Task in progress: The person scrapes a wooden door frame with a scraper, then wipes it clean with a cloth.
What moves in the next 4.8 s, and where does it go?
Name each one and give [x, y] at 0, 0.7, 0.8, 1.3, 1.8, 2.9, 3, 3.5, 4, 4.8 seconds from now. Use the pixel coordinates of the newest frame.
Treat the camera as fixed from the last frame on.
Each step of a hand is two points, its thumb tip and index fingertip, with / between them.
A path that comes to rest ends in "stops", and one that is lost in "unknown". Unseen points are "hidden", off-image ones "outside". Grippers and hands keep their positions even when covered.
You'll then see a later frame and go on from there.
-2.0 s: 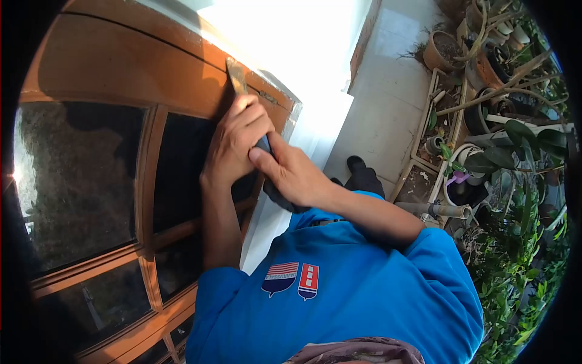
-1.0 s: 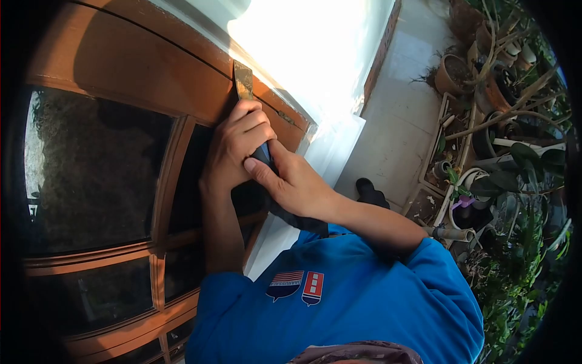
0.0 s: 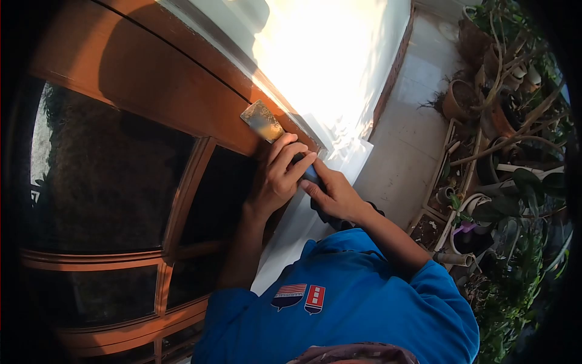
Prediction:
metal scraper with blue handle: [278, 139] [276, 114] [279, 116] [261, 102] [218, 58] [230, 234] [236, 234] [231, 235] [220, 235] [217, 228]
dark grey cloth with red stripes: [329, 217] hidden hidden hidden [331, 153] [282, 104] [260, 84] [209, 58] [165, 23] [258, 96]
left hand: [300, 163]/[311, 155] [296, 132]/[306, 122] [298, 135]/[309, 126] [288, 121]/[298, 108] [255, 82]/[267, 61] [253, 245]/[229, 240] [241, 254]/[237, 230] [242, 240]/[232, 215] [241, 237]/[232, 217] [233, 230]/[237, 213]
right hand: [303, 185]/[303, 165] [303, 145]/[302, 114] [304, 147]/[303, 115] [295, 138]/[293, 100] [272, 106]/[270, 60] [276, 115]/[262, 95] [261, 101]/[242, 82] [225, 70]/[201, 48] [191, 37]/[157, 11] [258, 136]/[251, 84]

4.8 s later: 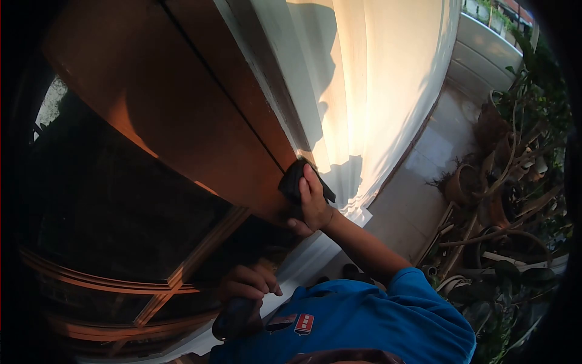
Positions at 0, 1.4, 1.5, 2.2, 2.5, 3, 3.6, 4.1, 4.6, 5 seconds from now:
metal scraper with blue handle: [244, 300] [299, 294] [298, 295] [284, 302] [285, 303] [266, 301] [261, 283] [207, 290] [208, 286] [239, 317]
dark grey cloth with red stripes: [300, 182] [319, 203] [319, 203] [304, 199] [264, 141] [246, 110] [249, 123] [228, 99] [239, 93] [222, 83]
left hand: [260, 307]/[263, 291] [309, 327]/[297, 312] [309, 329]/[296, 313] [302, 334]/[287, 312] [312, 329]/[298, 305] [294, 324]/[279, 303] [285, 339]/[276, 303] [249, 348]/[183, 353] [244, 334]/[190, 329] [259, 354]/[205, 343]
right hand: [289, 217]/[298, 169] [299, 236]/[303, 202] [302, 232]/[306, 200] [296, 233]/[298, 198] [252, 200]/[259, 136] [245, 163]/[256, 82] [254, 172]/[257, 99] [229, 135]/[213, 90] [237, 123]/[238, 68] [239, 115]/[223, 55]

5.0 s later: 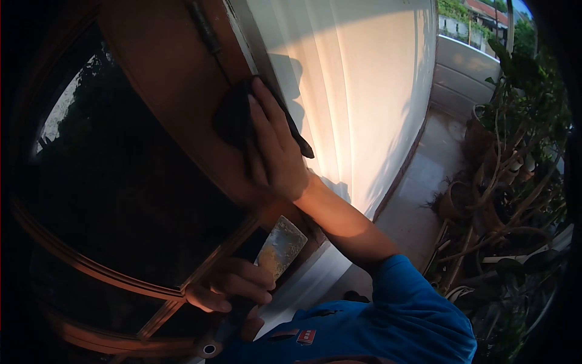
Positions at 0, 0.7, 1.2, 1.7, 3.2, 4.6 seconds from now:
metal scraper with blue handle: [256, 282] [234, 248] [241, 302] [243, 306] [293, 290] [300, 279]
dark grey cloth with red stripes: [247, 116] [288, 188] [273, 185] [259, 162] [313, 235] [338, 256]
left hand: [271, 326]/[228, 301] [249, 268]/[248, 232] [272, 324]/[273, 298] [279, 327]/[279, 310] [284, 330]/[290, 285] [304, 289]/[298, 278]
right hand: [256, 139]/[251, 97] [289, 204]/[291, 181] [260, 206]/[256, 197] [241, 196]/[220, 183] [318, 244]/[321, 234] [343, 253]/[342, 252]

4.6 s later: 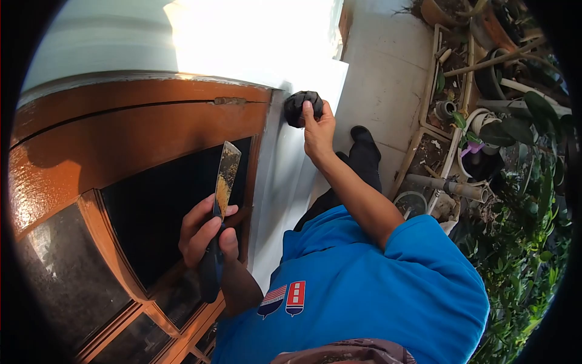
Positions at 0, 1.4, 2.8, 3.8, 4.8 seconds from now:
metal scraper with blue handle: [218, 218] [214, 174] [233, 192] [228, 219] [222, 226]
dark grey cloth with red stripes: [300, 107] [273, 108] [264, 98] [241, 94] [239, 94]
left hand: [232, 234]/[214, 219] [238, 204]/[211, 164] [264, 209]/[238, 186] [263, 248]/[236, 230] [257, 247]/[225, 229]
right hand: [306, 101]/[305, 99] [252, 110]/[251, 90] [253, 104]/[249, 89] [232, 114]/[220, 96] [246, 105]/[242, 90]

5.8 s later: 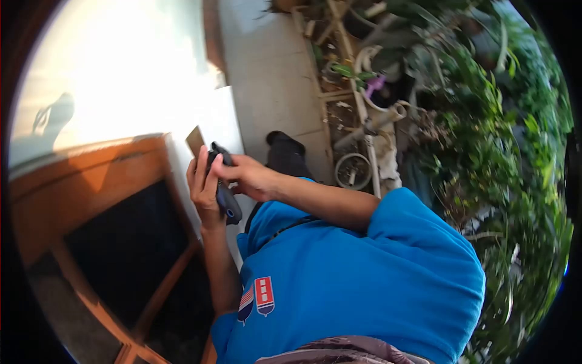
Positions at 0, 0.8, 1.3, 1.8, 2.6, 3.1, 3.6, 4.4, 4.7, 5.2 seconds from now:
metal scraper with blue handle: [212, 175] [333, 166] [385, 140] [374, 137] [356, 167] [353, 174] stops
dark grey cloth with red stripes: [221, 159] [285, 156] [292, 166] [286, 172] [290, 168] [284, 171] [279, 175] [272, 165] [253, 152] [194, 163]
left hand: [223, 171]/[219, 154] [283, 159]/[287, 142] [291, 169]/[292, 156] [287, 175]/[287, 164] [290, 174]/[289, 162] [283, 177]/[283, 166] [278, 181]/[279, 171] [270, 167]/[270, 154] [248, 160]/[241, 140] [185, 190]/[182, 188]
right hand: [217, 158]/[208, 165] [328, 166]/[328, 157] [377, 138]/[392, 138] [364, 139]/[373, 143] [347, 177]/[356, 175] [349, 177]/[353, 175] [352, 173]/[357, 175] [338, 167]/[339, 163] [267, 151]/[252, 119] [209, 144]/[201, 126]

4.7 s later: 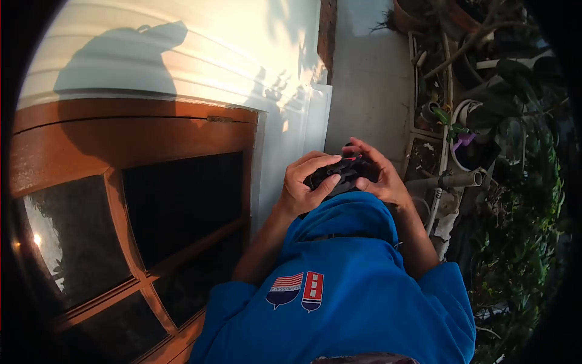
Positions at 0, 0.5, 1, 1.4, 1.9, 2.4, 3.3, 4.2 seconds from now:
dark grey cloth with red stripes: [344, 173] [282, 154] [282, 152] [252, 148] [234, 156] [197, 162] [260, 142] [261, 144]
left hand: [336, 178]/[338, 159] [264, 175]/[261, 172] [272, 162]/[267, 150] [248, 175]/[245, 160] [229, 189]/[229, 175] [206, 211]/[201, 198] [247, 171]/[248, 155] [253, 166]/[253, 158]
right hand: [356, 178]/[354, 142] [303, 143]/[301, 123] [283, 147]/[277, 149] [254, 153]/[249, 136] [226, 158]/[230, 135] [188, 171]/[182, 147] [250, 139]/[253, 126] [247, 141]/[245, 134]

